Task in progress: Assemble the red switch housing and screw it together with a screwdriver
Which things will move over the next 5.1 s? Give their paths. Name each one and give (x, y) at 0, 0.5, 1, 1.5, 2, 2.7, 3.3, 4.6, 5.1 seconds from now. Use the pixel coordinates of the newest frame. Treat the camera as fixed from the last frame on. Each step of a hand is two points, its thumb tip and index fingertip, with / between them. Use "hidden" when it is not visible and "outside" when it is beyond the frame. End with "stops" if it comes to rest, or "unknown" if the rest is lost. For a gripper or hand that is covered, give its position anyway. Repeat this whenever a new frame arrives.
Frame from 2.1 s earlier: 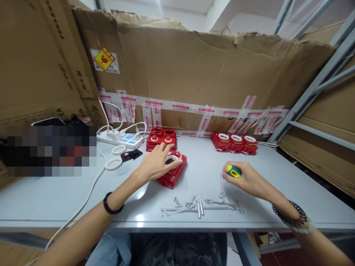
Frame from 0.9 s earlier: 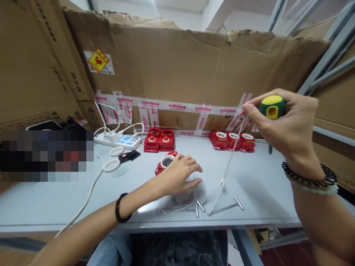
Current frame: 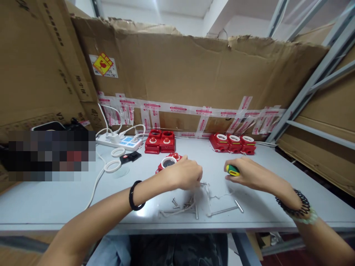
green and yellow screwdriver: (232, 171) (217, 181) (226, 181) (234, 185) (231, 162) (221, 160) (210, 160) (205, 164) (207, 162)
small metal T-hammer with white cord: (206, 194) (207, 193) (215, 189) (198, 162) (195, 150) (206, 180) (199, 183) stops
left hand: (199, 185)/(196, 186) (201, 181)/(197, 182) (200, 167)/(195, 170) (211, 136)/(209, 140) (199, 152)/(196, 155) (204, 178)/(200, 176) (198, 166)/(197, 166) (190, 158)/(190, 162) (191, 163)/(195, 158)
right hand: (225, 175)/(229, 173) (206, 185)/(214, 190) (222, 187)/(223, 191) (210, 167)/(204, 163) (217, 146)/(212, 147) (207, 164)/(219, 167) (197, 166)/(207, 168) (193, 162)/(190, 160) (196, 160)/(193, 159)

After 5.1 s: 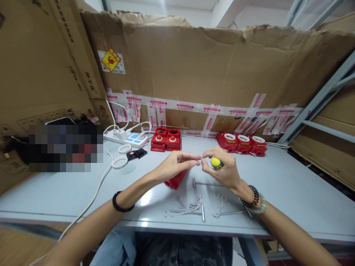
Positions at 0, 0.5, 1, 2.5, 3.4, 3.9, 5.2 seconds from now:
red switch housing with white ring: (176, 175) (176, 171) (169, 172) (186, 156) stops
green and yellow screwdriver: (217, 163) (220, 160) (223, 157) (215, 166) (213, 168) (211, 170) (215, 169)
left hand: (199, 163)/(204, 159) (180, 174)/(193, 157) (160, 181)/(185, 163) (187, 153)/(183, 148) (187, 152)/(184, 147) (185, 150)/(182, 150) (185, 149)/(182, 149)
right hand: (204, 160)/(202, 159) (206, 161)/(206, 161) (207, 157)/(209, 156) (200, 172)/(199, 172) (197, 170)/(198, 172) (200, 168)/(194, 166) (201, 168)/(197, 166)

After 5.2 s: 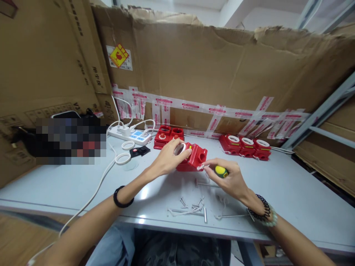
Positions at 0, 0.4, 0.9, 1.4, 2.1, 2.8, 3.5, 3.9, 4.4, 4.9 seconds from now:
red switch housing with white ring: (191, 157) (191, 157) (191, 157) (189, 156) (187, 157) (186, 155) (181, 150) (178, 148) (176, 145) (175, 144)
green and yellow screwdriver: (221, 171) (216, 176) (212, 177) (241, 167) (242, 160) (235, 164) (227, 161) (221, 160) (219, 159) (217, 160)
left hand: (190, 149)/(187, 148) (190, 150)/(186, 149) (191, 152)/(186, 149) (189, 150)/(185, 147) (187, 150)/(179, 152) (186, 149)/(180, 148) (183, 146)/(178, 143) (181, 145)/(176, 141) (179, 143)/(174, 137) (178, 142)/(173, 135)
right hand: (206, 169)/(202, 167) (207, 169)/(204, 170) (206, 171)/(207, 174) (228, 165)/(232, 159) (255, 155)/(265, 151) (232, 165)/(242, 154) (233, 164)/(237, 154) (226, 163)/(229, 156) (223, 164)/(226, 157) (222, 163)/(225, 160)

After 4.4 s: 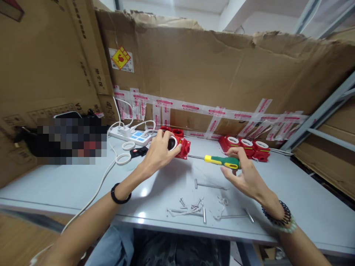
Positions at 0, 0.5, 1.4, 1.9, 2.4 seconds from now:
right hand: (222, 165)/(225, 158) (221, 164)/(225, 161) (214, 163)/(219, 165) (213, 164)/(217, 167) (214, 164)/(217, 172)

